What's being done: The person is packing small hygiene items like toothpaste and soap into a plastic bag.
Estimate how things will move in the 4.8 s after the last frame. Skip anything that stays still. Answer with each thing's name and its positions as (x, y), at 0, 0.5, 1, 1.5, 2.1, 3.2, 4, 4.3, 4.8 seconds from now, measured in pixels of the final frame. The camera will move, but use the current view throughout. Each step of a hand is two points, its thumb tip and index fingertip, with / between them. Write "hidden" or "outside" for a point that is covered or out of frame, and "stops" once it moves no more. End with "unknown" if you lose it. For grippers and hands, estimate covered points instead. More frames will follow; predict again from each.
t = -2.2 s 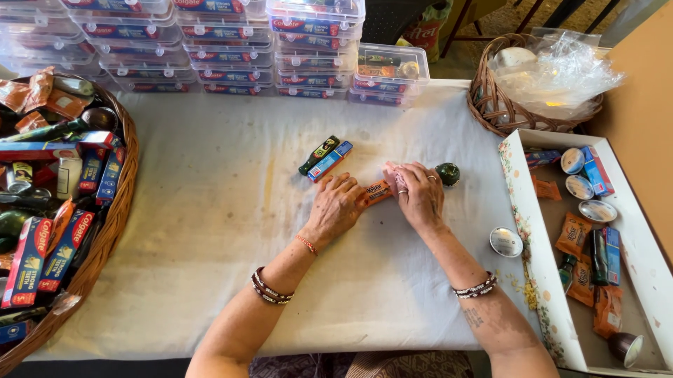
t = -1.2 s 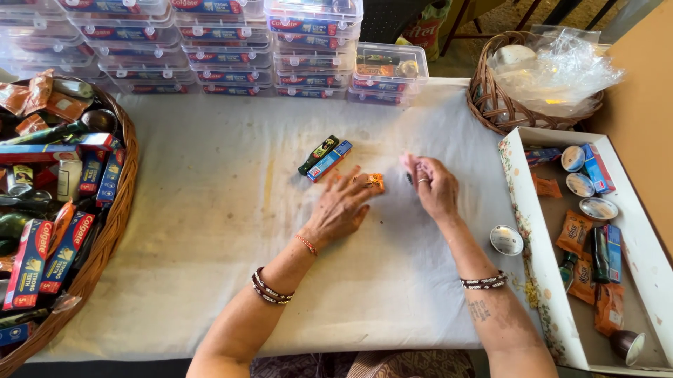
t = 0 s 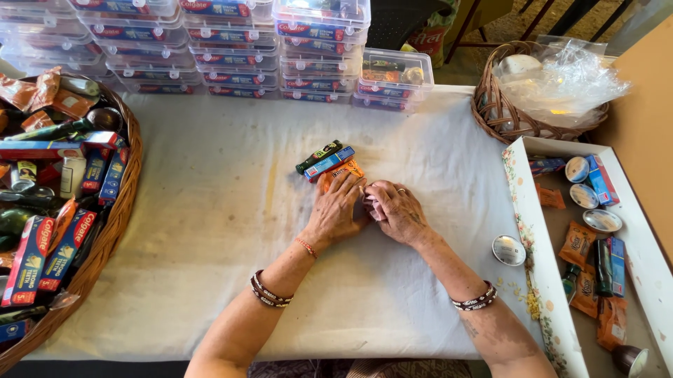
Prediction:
dark green round container: (367, 204) (372, 208) (378, 205) (372, 214) (386, 210) (373, 214) (385, 210) (368, 216) (387, 213)
pink cloth: (374, 206) (380, 200) (385, 202) (373, 203) (392, 200) (374, 203) (394, 193) (368, 209) (392, 195)
left hand: (361, 217)/(363, 180) (366, 193)/(382, 193) (381, 208)/(391, 197) (371, 202)/(380, 199) (384, 212)/(390, 204) (376, 203)/(386, 203) (380, 206)/(390, 200) (374, 206)/(380, 204) (383, 211)/(392, 202)
right hand: (379, 209)/(369, 189) (373, 197)/(383, 183) (388, 187)/(379, 191) (362, 212)/(365, 187) (394, 183)/(381, 193) (380, 194)/(375, 182) (402, 181)/(388, 185) (361, 211)/(359, 197) (400, 180)/(387, 189)

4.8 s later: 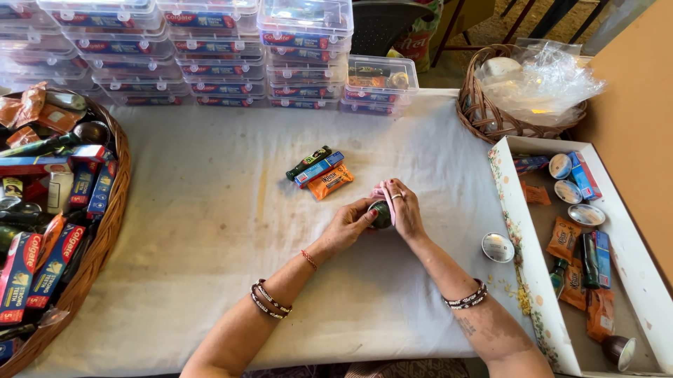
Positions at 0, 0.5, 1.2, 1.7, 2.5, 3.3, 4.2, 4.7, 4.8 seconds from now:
dark green round container: (379, 214) (367, 218) (369, 205) (374, 212) (371, 210) (363, 213) (377, 209) stops
pink cloth: (384, 195) (364, 212) (381, 200) (374, 201) (369, 199) (364, 204) (383, 197) stops
left hand: (375, 212)/(384, 203) (367, 204)/(377, 200) (363, 197)/(375, 194) (373, 213)/(382, 204) (374, 209)/(381, 204) (366, 201)/(375, 195) (373, 209)/(380, 200) stops
right hand: (391, 181)/(378, 189) (356, 215)/(356, 190) (396, 187)/(387, 186) (376, 191)/(365, 193) (373, 192)/(364, 190) (362, 200)/(360, 184) (393, 183)/(374, 195) stops

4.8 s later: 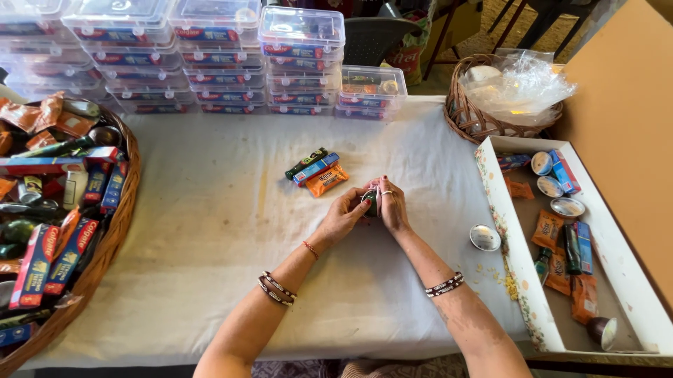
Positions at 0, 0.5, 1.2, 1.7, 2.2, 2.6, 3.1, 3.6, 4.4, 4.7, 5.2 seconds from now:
dark green round container: (370, 202) (373, 202) (362, 200) (352, 208) (363, 197) (353, 203) (366, 198) (349, 208) (353, 207) (367, 199) (352, 206)
pink cloth: (375, 190) (381, 188) (366, 193) (356, 184) (367, 189) (358, 183) (363, 184) (352, 193) (354, 193) (369, 188) (353, 191)
left hand: (368, 202)/(372, 194) (372, 203)/(377, 193) (365, 203)/(371, 197) (355, 190)/(364, 186) (363, 199)/(367, 193) (351, 189)/(362, 187) (366, 199)/(373, 192) (357, 196)/(363, 193) (360, 195)/(365, 191) (367, 201)/(372, 193) (362, 201)/(365, 185)
right hand: (386, 176)/(368, 188) (388, 177)/(374, 186) (369, 183)/(359, 190) (357, 191)/(357, 174) (370, 174)/(358, 184) (364, 180)/(363, 170) (372, 177)/(362, 180) (344, 199)/(347, 173) (348, 198)/(352, 170) (373, 175)/(360, 183) (346, 200)/(347, 175)

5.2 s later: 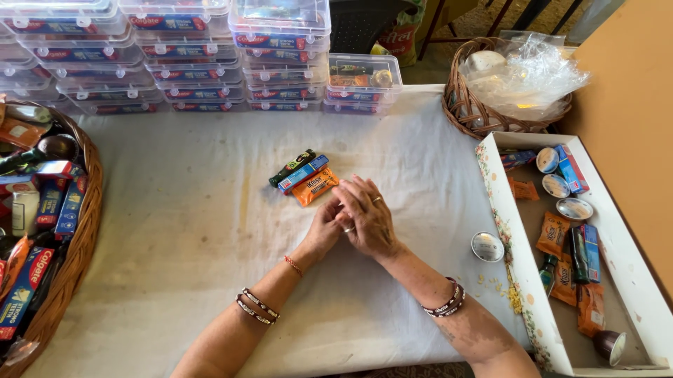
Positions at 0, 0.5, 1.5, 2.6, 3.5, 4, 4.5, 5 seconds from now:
dark green round container: (343, 217) (354, 209) (343, 218) (363, 212) (364, 208) (354, 214) (352, 198) (338, 195)
pink cloth: (343, 207) (357, 191) (345, 211) (362, 197) (367, 194) (354, 200) (380, 203) (375, 203)
left hand: (354, 212)/(357, 193) (351, 205)/(360, 198) (351, 206)/(357, 197) (359, 212)/(367, 202) (356, 208)/(365, 199) (358, 209)/(365, 203) (342, 197)/(341, 187) (361, 229)/(363, 202)
right hand: (335, 218)/(336, 188) (370, 186)/(357, 182) (336, 217)/(336, 189) (369, 187)/(355, 190) (372, 180)/(356, 189) (354, 194)/(350, 190) (394, 173)/(377, 185) (388, 174)/(371, 187)

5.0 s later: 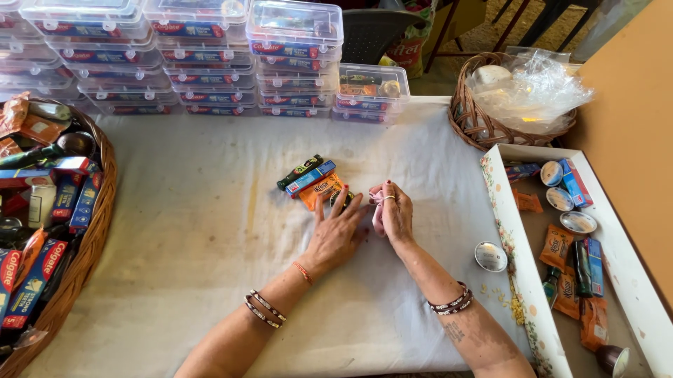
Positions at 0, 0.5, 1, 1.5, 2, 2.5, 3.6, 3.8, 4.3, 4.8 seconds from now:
orange soap packet: (320, 190) (304, 185) stops
dark green round container: (342, 198) (324, 193) stops
pink cloth: (377, 207) (376, 204) (358, 195) (359, 200) (424, 219) (554, 235) stops
left hand: (363, 233)/(366, 206) (359, 223)/(355, 198) (353, 225)/(361, 200) (349, 225)/(358, 206) (355, 222)/(357, 214) stops
right hand: (391, 179)/(374, 192) (387, 182)/(372, 193) (362, 200)/(362, 179) (358, 202)/(355, 192) (426, 224)/(416, 216) (544, 186)/(557, 178) (473, 94)/(484, 100) (498, 92)/(498, 112) (548, 70)/(537, 90) (503, 79)/(508, 92)

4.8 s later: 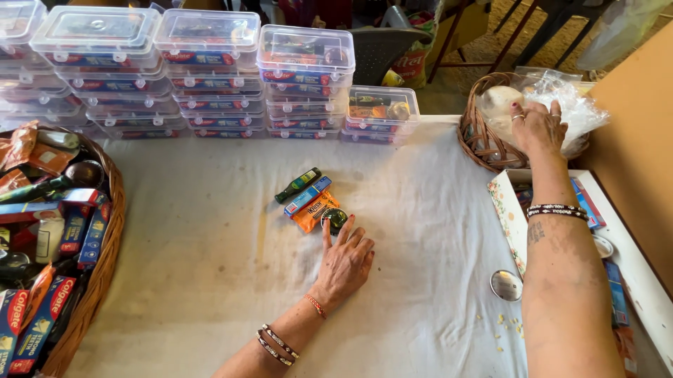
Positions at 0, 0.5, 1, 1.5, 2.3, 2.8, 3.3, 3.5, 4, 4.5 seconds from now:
orange soap packet: (314, 211) (314, 211) (314, 211) (314, 211) (314, 211) (387, 212) (436, 239) (436, 239) (433, 218) (426, 216)
dark green round container: (333, 220) (333, 220) (333, 220) (333, 220) (333, 220) (386, 218) (437, 237) stops
small blue toothpaste box: (307, 196) (307, 196) (307, 196) (307, 196) (307, 196) (384, 199) (433, 216) (433, 216) (433, 194) (428, 196)
small dark green bottle: (298, 185) (298, 185) (298, 185) (298, 185) (298, 185) (367, 179) (408, 183) stops
clear plastic bag: hidden (567, 103) (425, 153) (388, 194) (403, 176) (415, 170) (424, 169) (369, 167) (355, 213) (352, 216)
left hand: (369, 255)/(370, 247) (370, 254)/(370, 247) (369, 252)/(368, 242) (367, 249)/(366, 235) (342, 220)/(321, 189) (401, 211)/(380, 187) (422, 213)/(412, 185) (371, 194)/(374, 183) (339, 227)/(341, 203) (329, 218)/(325, 208)
right hand: (514, 104)/(518, 116) (546, 91)/(549, 119) (457, 161)/(455, 156) (422, 207)/(418, 197) (433, 205)/(431, 192) (443, 203)/(442, 190) (457, 199)/(460, 185) (417, 209)/(427, 187) (408, 218)/(406, 203) (368, 240)/(367, 222)

